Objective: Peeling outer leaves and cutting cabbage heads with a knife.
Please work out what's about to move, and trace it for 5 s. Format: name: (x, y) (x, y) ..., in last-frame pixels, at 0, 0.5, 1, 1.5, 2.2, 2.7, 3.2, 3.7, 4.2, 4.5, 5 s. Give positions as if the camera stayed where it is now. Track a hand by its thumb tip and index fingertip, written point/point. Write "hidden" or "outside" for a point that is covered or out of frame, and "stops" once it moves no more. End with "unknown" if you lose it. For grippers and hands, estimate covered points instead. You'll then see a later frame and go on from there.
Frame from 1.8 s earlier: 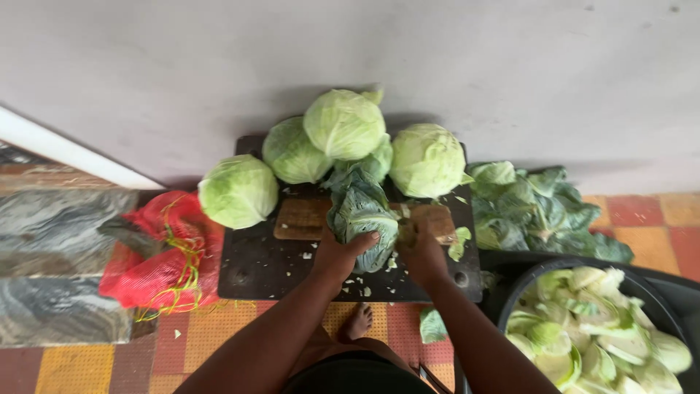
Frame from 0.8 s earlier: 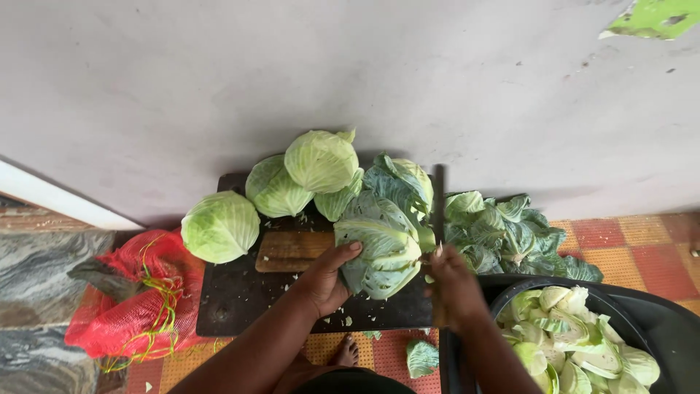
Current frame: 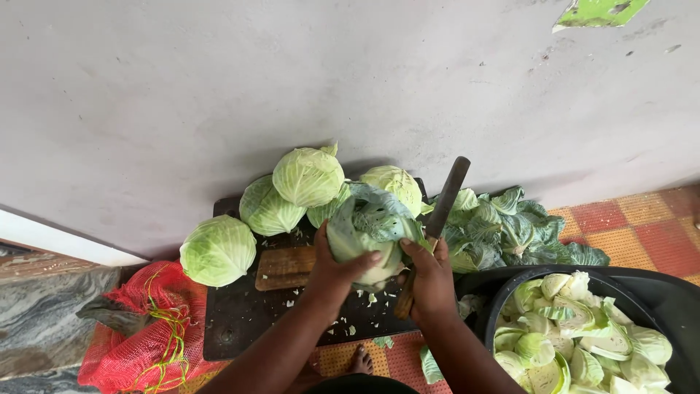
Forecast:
small cabbage head: (374, 234) (352, 240) (357, 240) (351, 244) (347, 251) (394, 250) (503, 292) (521, 296) (446, 253) (423, 239) (406, 205)
long knife with wooden handle: (437, 224) (518, 242) (625, 222) (474, 250) (534, 240) (428, 317) (511, 355) (561, 301) (499, 240) (496, 248) (536, 299)
bunch of dark outer cabbage leaves: hidden (474, 210) (551, 190) hidden hidden hidden hidden hidden hidden hidden hidden
blue-green cabbage leaf: hidden hidden hidden hidden hidden (374, 223) (380, 248) (501, 246) hidden hidden hidden
left hand: (376, 255)/(333, 221) (332, 245)/(334, 218) (341, 250)/(338, 220) (343, 252)/(326, 217) (339, 255)/(327, 228) (394, 265)/(361, 214) (399, 268)/(371, 246) (496, 271)/(466, 255) (453, 269)/(438, 221) (422, 265)/(415, 209) (379, 198)/(407, 186)
right hand: (407, 244)/(413, 236) (478, 246)/(481, 243) (576, 215)/(605, 225) (454, 264)/(462, 263) (502, 245)/(517, 250) (420, 259)/(409, 258) (550, 302)/(511, 289) (562, 317)/(538, 293) (478, 266)/(480, 246) (465, 265)/(469, 252) (518, 296)/(518, 290)

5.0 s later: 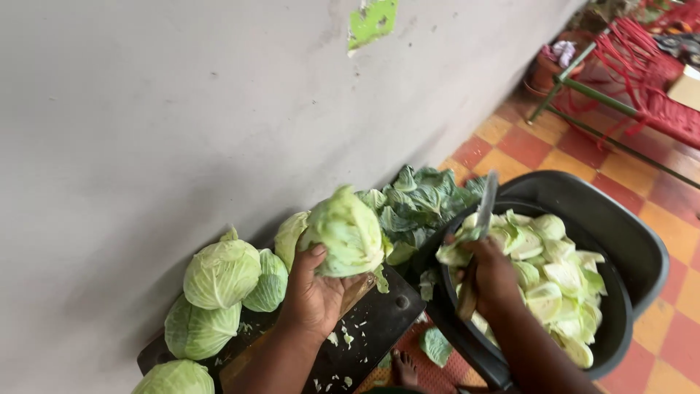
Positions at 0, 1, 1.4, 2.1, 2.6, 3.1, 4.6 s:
small cabbage head: (343, 234) (425, 169) (441, 174) (435, 162) (453, 161) (432, 175) (399, 250)
long knife with wooden handle: (480, 235) (480, 157) (462, 157) (503, 136) (509, 134) (522, 124) (409, 179)
left hand: (319, 245)/(335, 219) (439, 163)/(407, 159) (454, 171)/(421, 166) (446, 158)/(427, 157) (452, 153)/(417, 153) (431, 163)/(426, 167) (422, 250)/(377, 218)
right hand: (468, 241)/(465, 237) (489, 190)/(486, 174) (476, 197)/(482, 197) (488, 166)/(491, 168) (476, 159)/(487, 150) (489, 150)/(503, 148) (423, 244)/(400, 205)

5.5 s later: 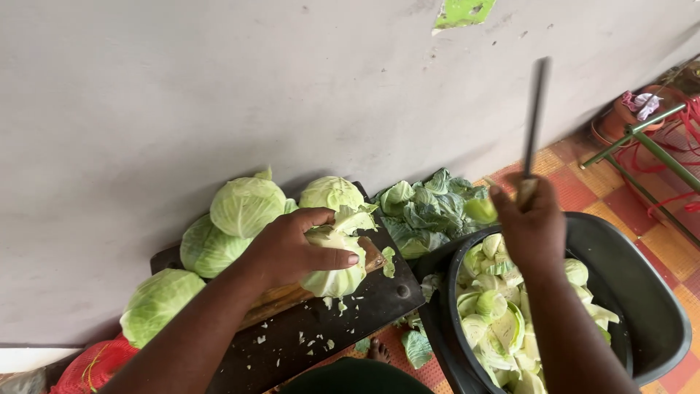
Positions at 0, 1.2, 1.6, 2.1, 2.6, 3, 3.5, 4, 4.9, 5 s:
small cabbage head: (334, 258) (348, 218) (355, 235) (314, 238) (314, 271) (317, 245) (374, 226) (377, 235) (362, 255) (343, 248)
long knife with wooden handle: (533, 148) (468, 175) (392, 178) (389, 169) (397, 243) (487, 241) (507, 190) (436, 192) (484, 180) (504, 173)
pale green cabbage leaf: hidden hidden hidden (374, 227) (390, 269) (466, 262) hidden hidden hidden hidden
pale green cabbage leaf: hidden hidden hidden hidden hidden hidden hidden hidden (442, 239) (462, 226)
left hand: (354, 263)/(332, 221) (319, 199)/(342, 194) (311, 206)/(364, 217) (284, 228)/(317, 214) (260, 243)/(337, 221) (251, 215)/(337, 190) (383, 237)/(357, 201) (387, 246)/(359, 213) (324, 233)/(385, 220) (301, 225)/(359, 203)
right hand: (492, 192)/(502, 195) (448, 220)/(457, 210) (370, 252)/(378, 213) (386, 222)/(379, 227) (394, 267)/(397, 265) (469, 259)/(467, 268) (473, 220)/(471, 224) (417, 244)/(410, 235) (456, 229)/(456, 236) (476, 221)/(471, 229)

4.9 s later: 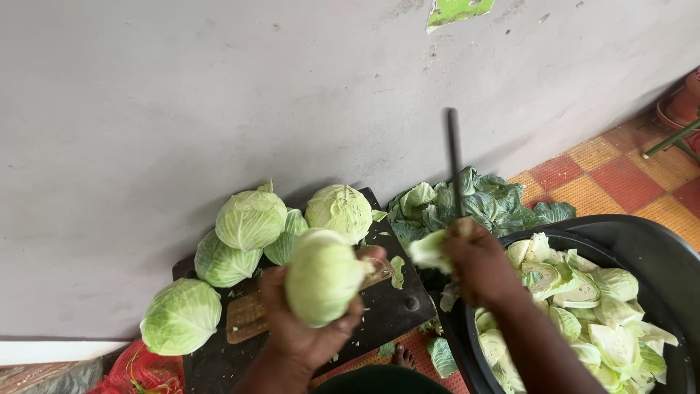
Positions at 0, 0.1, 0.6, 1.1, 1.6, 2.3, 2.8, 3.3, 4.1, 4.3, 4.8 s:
small cabbage head: (324, 277) (304, 269) (265, 290) (260, 325) (226, 345) (299, 289) (336, 219) (314, 193) (309, 200) stops
long knife with wooden handle: (457, 197) (483, 188) (413, 264) (397, 278) (382, 288) (382, 288) (382, 288) (382, 288) (382, 288) (382, 288) hidden
pale green cabbage leaf: (431, 252) (454, 238) (428, 251) hidden hidden hidden hidden hidden hidden hidden hidden
left hand: (282, 256)/(350, 240) (257, 248)/(322, 223) (221, 290)/(272, 253) (225, 328)/(257, 301) (207, 348)/(224, 326) (263, 321)/(276, 299) (261, 319)/(270, 318) (263, 340)/(270, 337) (246, 347)/(252, 343) (260, 335)/(248, 324) (272, 370)/(261, 356)
right hand: (443, 242)/(444, 250) (467, 234)/(463, 242) (421, 293)/(432, 275) (400, 300)/(416, 283) (402, 293)/(430, 281) (288, 314)/(311, 273) (328, 222)/(355, 208) (315, 186)/(334, 176) (345, 217)/(359, 199) (355, 241)/(362, 228) (346, 296)/(348, 287)

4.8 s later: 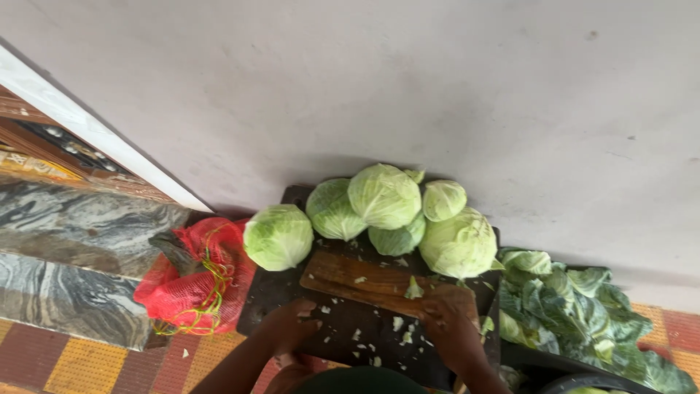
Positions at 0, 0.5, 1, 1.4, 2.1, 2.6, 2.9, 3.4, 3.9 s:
red mesh sack: (195, 279) (195, 279) (195, 279) (195, 279) (176, 274) (212, 272) (209, 270) (204, 279) (169, 275)
large leafy dark green cabbage: hidden hidden hidden hidden hidden (196, 271) (197, 270) (199, 279) (161, 289)
right hand: (421, 316)/(424, 306) (334, 293)/(338, 290) (298, 302)/(305, 298) (232, 271)/(238, 266) (162, 275)/(165, 271) (219, 280)/(238, 260) (216, 274)/(231, 256) (216, 290)/(227, 274) (182, 277)/(175, 262)

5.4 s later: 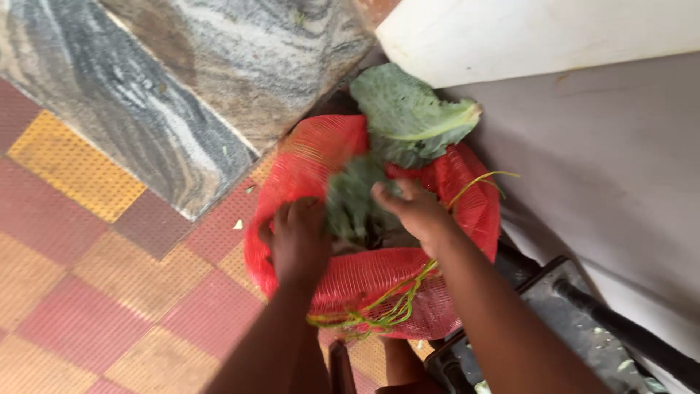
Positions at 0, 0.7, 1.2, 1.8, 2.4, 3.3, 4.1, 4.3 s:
red mesh sack: (372, 235) (383, 258) (347, 258) stops
large leafy dark green cabbage: (366, 213) (393, 291) (483, 271) outside outside outside outside outside
left hand: (325, 238)/(325, 221) (352, 272)/(339, 249) (283, 317)/(255, 255) outside outside outside outside outside
right hand: (373, 203)/(404, 177) (389, 328)/(395, 254) (506, 313)/(483, 312) outside outside outside outside outside

